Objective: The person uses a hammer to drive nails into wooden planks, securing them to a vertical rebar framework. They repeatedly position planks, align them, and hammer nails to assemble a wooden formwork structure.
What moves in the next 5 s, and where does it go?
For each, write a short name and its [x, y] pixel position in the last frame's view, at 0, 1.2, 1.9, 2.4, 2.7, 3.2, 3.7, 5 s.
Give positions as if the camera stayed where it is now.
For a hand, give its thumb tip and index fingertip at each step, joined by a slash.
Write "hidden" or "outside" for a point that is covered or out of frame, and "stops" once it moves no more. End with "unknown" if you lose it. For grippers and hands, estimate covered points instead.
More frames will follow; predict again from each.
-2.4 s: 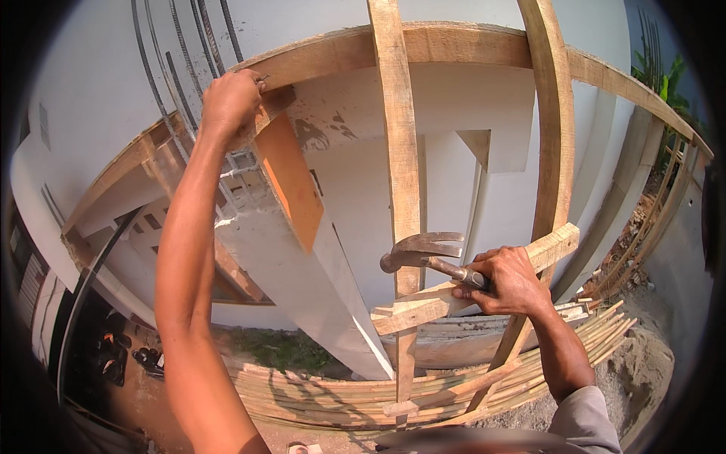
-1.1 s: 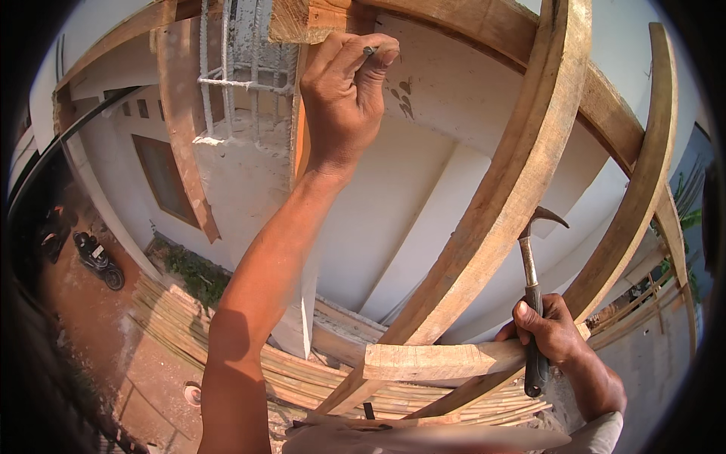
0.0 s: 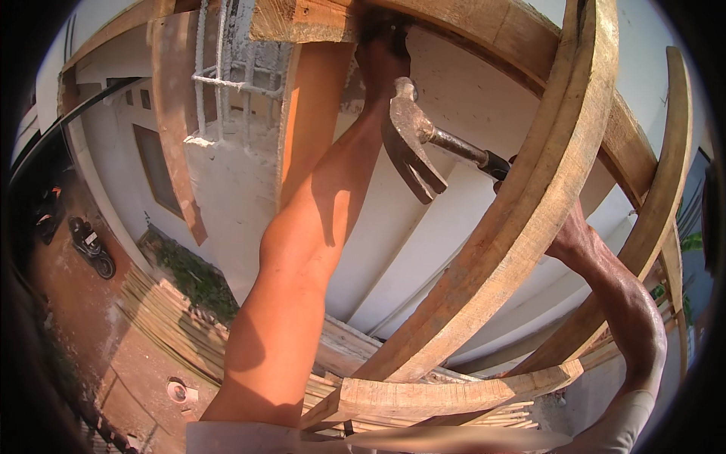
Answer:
claw hammer with black grip: [456, 145] [435, 78] [441, 88] [446, 91] [443, 126] [421, 136] [439, 106] [435, 98]
left hand: [406, 27]/[405, 26] [403, 43]/[399, 31] [393, 41]/[398, 43] outside/[246, 12] outside outside outside [411, 34]/[400, 28]
right hand: [505, 214]/[509, 191] [470, 112]/[493, 115] [481, 125]/[496, 123] [483, 131]/[502, 133] [478, 155]/[500, 153] [445, 166]/[476, 157] [457, 142]/[483, 153] [460, 143]/[486, 150]

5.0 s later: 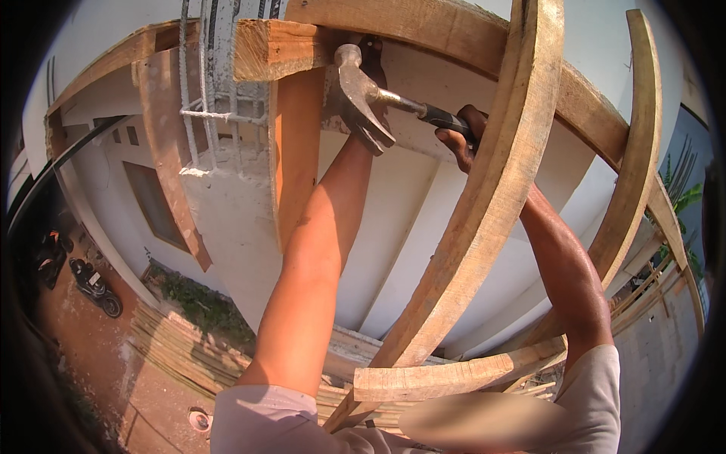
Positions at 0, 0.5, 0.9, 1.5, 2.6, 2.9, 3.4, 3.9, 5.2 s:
claw hammer with black grip: [405, 104] [414, 116] [397, 132] [412, 161] [417, 86] [438, 148] [461, 151] [452, 91] [439, 84]
left hand: [377, 47]/[367, 42] [361, 45]/[361, 42] [374, 50]/[371, 43] [230, 139]/[242, 127] [277, 3]/[266, 32] outside/[266, 30] outside/[273, 30] outside/[280, 30] outside/[272, 28]
right hand: [433, 142]/[459, 145] [437, 142]/[459, 145] [425, 146]/[453, 148] [419, 157]/[451, 151] [427, 114]/[450, 133] [420, 136]/[444, 131] [432, 112]/[447, 124] [437, 110]/[449, 122] [441, 107]/[450, 118]

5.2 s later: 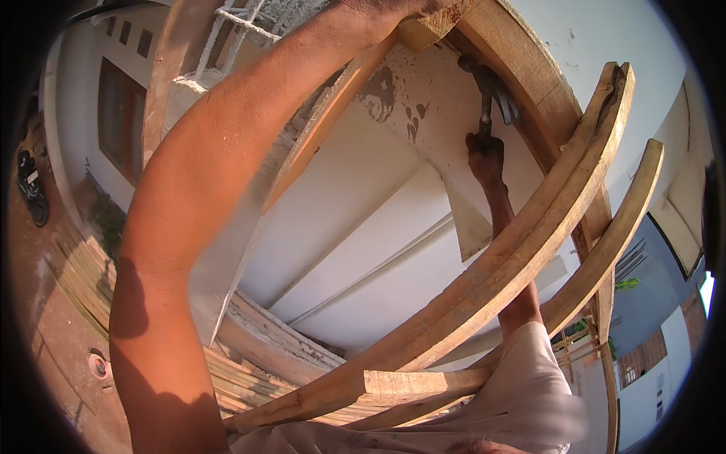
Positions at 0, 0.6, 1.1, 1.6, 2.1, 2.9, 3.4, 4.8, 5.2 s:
claw hammer with black grip: [485, 113] [478, 148] [494, 198] [480, 112] [480, 176] [453, 116] [460, 113] [431, 135] [448, 119]
right hand: [477, 133]/[479, 146] [471, 138]/[476, 153] [479, 136]/[484, 153] [477, 134]/[481, 145] [472, 126]/[485, 151] [467, 143]/[469, 153] [467, 140]/[471, 147] [460, 144]/[462, 156] [463, 144]/[466, 154]

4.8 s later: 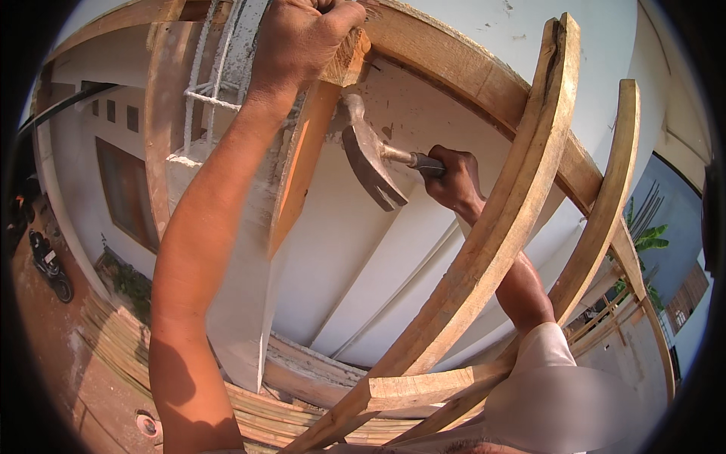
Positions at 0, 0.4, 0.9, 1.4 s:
claw hammer with black grip: [400, 157] [413, 137] [415, 148] [425, 220]

